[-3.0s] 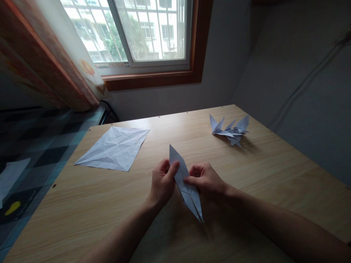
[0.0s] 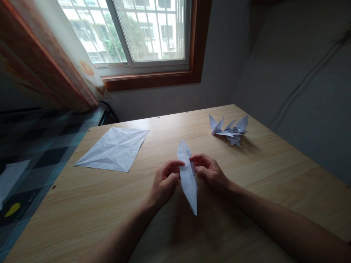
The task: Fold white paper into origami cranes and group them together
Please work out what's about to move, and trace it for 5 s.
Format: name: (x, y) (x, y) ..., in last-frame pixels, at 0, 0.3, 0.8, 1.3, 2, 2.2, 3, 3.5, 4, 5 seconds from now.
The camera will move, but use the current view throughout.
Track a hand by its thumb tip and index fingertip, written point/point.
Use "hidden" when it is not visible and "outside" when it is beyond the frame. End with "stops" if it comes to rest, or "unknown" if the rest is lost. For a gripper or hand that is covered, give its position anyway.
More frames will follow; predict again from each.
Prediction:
left hand: (181, 177)/(184, 166) (183, 176)/(184, 168) (183, 178)/(183, 170) (182, 178)/(183, 168) (187, 170)/(182, 175) (186, 170)/(180, 177) (186, 170)/(182, 159) (186, 170)/(184, 167) (190, 174)/(184, 176) (182, 168)/(180, 165)
right hand: (193, 168)/(190, 162) (191, 171)/(186, 156) (193, 171)/(185, 167) (193, 175)/(189, 170) (189, 171)/(196, 173) (188, 172)/(194, 169) (188, 172)/(186, 155) (185, 174)/(188, 171) (188, 173)/(195, 175) (186, 181)/(180, 181)

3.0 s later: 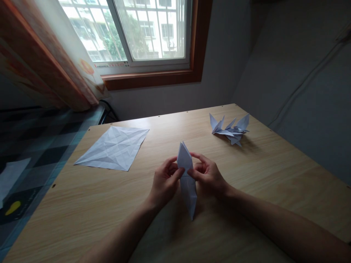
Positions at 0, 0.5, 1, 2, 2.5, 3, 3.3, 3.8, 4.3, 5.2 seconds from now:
white origami paper crane: (187, 176) (187, 179) (189, 172) (183, 176) (184, 163) (185, 162) (187, 166) (188, 162) (187, 161) (187, 167)
left hand: (186, 169)/(182, 159) (186, 169)/(184, 167) (190, 173)/(184, 175) (182, 167)/(180, 164) (187, 171)/(187, 170) (188, 170)/(188, 170) (187, 169)/(187, 169) (195, 180)/(186, 173) (193, 177)/(191, 169) (184, 169)/(178, 164)
right hand: (188, 171)/(186, 155) (186, 173)/(188, 170) (188, 172)/(195, 174) (186, 181)/(180, 180) (188, 171)/(192, 173) (190, 169)/(192, 157) (190, 167)/(192, 171) (188, 173)/(191, 171) (188, 174)/(192, 169) (188, 176)/(187, 167)

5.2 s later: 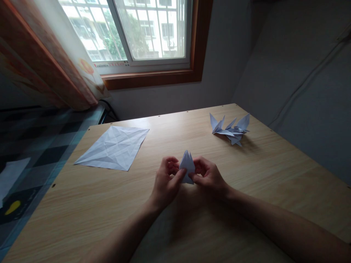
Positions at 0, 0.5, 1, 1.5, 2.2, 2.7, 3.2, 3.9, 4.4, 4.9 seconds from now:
white origami paper crane: (188, 167) (188, 176) (187, 178) (188, 179) (185, 176) (184, 175) (183, 175) (184, 176) stops
left hand: (184, 169)/(178, 164) (191, 176)/(186, 162) (191, 175)/(185, 163) (191, 177)/(185, 165) (188, 171)/(182, 165) (187, 171)/(182, 164) (186, 171)/(181, 164) (186, 171)/(183, 166) (187, 171)/(184, 169) (186, 169)/(185, 166)
right hand: (189, 176)/(187, 167) (195, 168)/(192, 158) (193, 170)/(195, 165) (194, 170)/(196, 166) (193, 170)/(196, 171) (191, 169)/(190, 168) (190, 169)/(192, 169) (191, 170)/(195, 167) (190, 170)/(194, 165) (197, 159)/(195, 159)

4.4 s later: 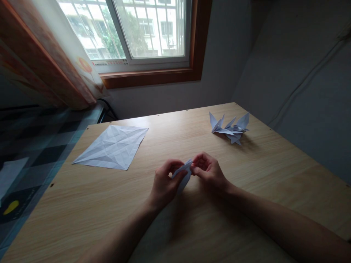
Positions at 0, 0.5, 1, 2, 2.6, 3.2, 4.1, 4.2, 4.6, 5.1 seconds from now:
white origami paper crane: (184, 175) (186, 175) (187, 177) (186, 179) (187, 173) (186, 174) (184, 176) (184, 176) (187, 172) (186, 156)
left hand: (186, 170)/(184, 168) (185, 168)/(184, 165) (186, 169)/(185, 166) (187, 171)/(184, 172) (188, 174)/(183, 178) (190, 180)/(185, 177) (178, 176)/(176, 178) (180, 175)/(177, 177) (179, 167)/(177, 176) (166, 155)/(165, 162)
right hand: (190, 169)/(194, 164) (196, 158)/(194, 158) (193, 165)/(192, 167) (188, 175)/(189, 176) (191, 175)/(193, 178) (190, 182)/(193, 187) (193, 185)/(199, 188) (193, 182)/(201, 186) (197, 169)/(201, 178) (209, 151)/(213, 161)

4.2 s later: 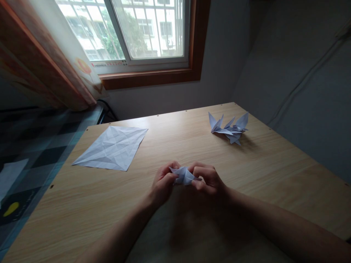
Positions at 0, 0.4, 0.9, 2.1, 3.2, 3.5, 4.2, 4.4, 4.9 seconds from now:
white origami paper crane: (184, 176) (186, 173) (185, 156) (212, 126) stops
creased white paper sheet: (114, 147) (114, 147) (114, 147) (114, 147) (162, 161) (174, 165) (190, 180) stops
left hand: (180, 176)/(176, 178) (178, 168)/(176, 176) (165, 156)/(164, 162) (165, 155)/(165, 166) (186, 184)/(174, 167) (179, 169)/(168, 151) (182, 182)/(169, 153) unknown
right hand: (193, 182)/(200, 187) (196, 169)/(200, 179) (209, 151)/(212, 161) (221, 134)/(221, 145) (210, 148)/(210, 152) (197, 164)/(192, 154) (189, 185)/(187, 153) (197, 180)/(196, 152) (206, 169)/(207, 147)

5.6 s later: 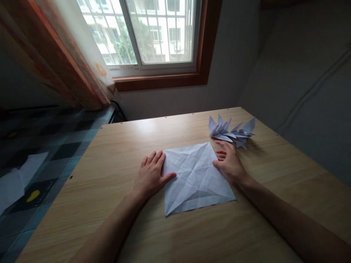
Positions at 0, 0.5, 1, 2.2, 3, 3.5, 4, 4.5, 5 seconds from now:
creased white paper sheet: (194, 175) (193, 172) (194, 153) (187, 157) (186, 161) (186, 162) (185, 163) stops
left hand: (175, 173)/(166, 154) (173, 171)/(163, 152) (168, 163)/(168, 157) (167, 165)/(159, 169) (176, 174)/(178, 159) (176, 174)/(169, 155) (177, 177)/(183, 165) (186, 186)/(187, 179) (186, 185)/(182, 183)
right hand: (214, 160)/(215, 142) (208, 164)/(205, 156) (215, 154)/(218, 152) (208, 160)/(211, 142) (174, 177)/(174, 153) (200, 178)/(199, 155) (205, 176)/(203, 179) (202, 183)/(202, 187) (196, 187)/(190, 184)

